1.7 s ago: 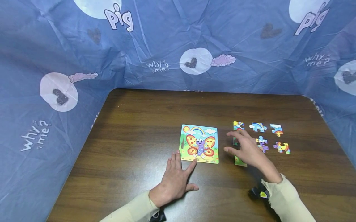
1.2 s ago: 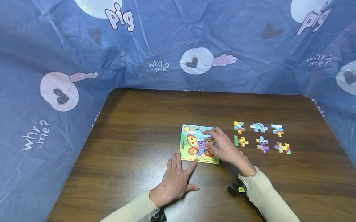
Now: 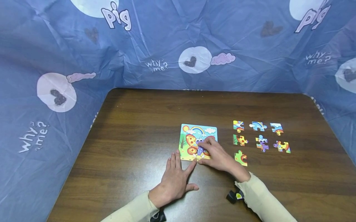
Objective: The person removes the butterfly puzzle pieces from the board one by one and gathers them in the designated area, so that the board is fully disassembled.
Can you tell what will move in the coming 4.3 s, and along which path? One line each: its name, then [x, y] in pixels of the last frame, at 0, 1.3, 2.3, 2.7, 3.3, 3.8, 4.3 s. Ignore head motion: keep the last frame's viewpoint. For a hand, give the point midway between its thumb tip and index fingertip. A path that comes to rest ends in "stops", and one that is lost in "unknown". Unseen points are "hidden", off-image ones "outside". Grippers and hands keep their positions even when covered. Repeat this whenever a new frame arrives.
jigsaw piece with purple butterfly body: [199, 153] [199, 153] [199, 152] [202, 150] [212, 145] [222, 146] [238, 148]
right hand: [195, 150] [195, 153] [195, 152] [198, 149] [206, 144] [217, 144] [232, 146]

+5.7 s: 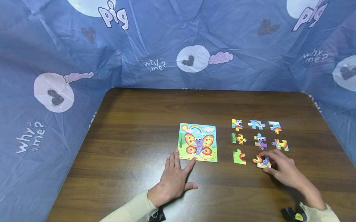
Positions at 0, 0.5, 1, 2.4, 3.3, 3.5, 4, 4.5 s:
right hand: [254, 159] [255, 159] [255, 158] [234, 142] [199, 148] [199, 151] [199, 151] [200, 155]

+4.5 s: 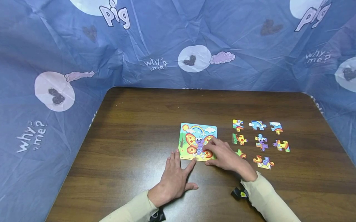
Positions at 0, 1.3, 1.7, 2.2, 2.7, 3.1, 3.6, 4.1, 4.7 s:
corner jigsaw piece with orange wing: [210, 155] [215, 152] [223, 151] [236, 151] [250, 153] [264, 155] [280, 157] [288, 161] [287, 165]
right hand: [200, 155] [207, 152] [214, 151] [226, 151] [240, 152] [253, 153] [267, 155] [275, 159] [275, 164]

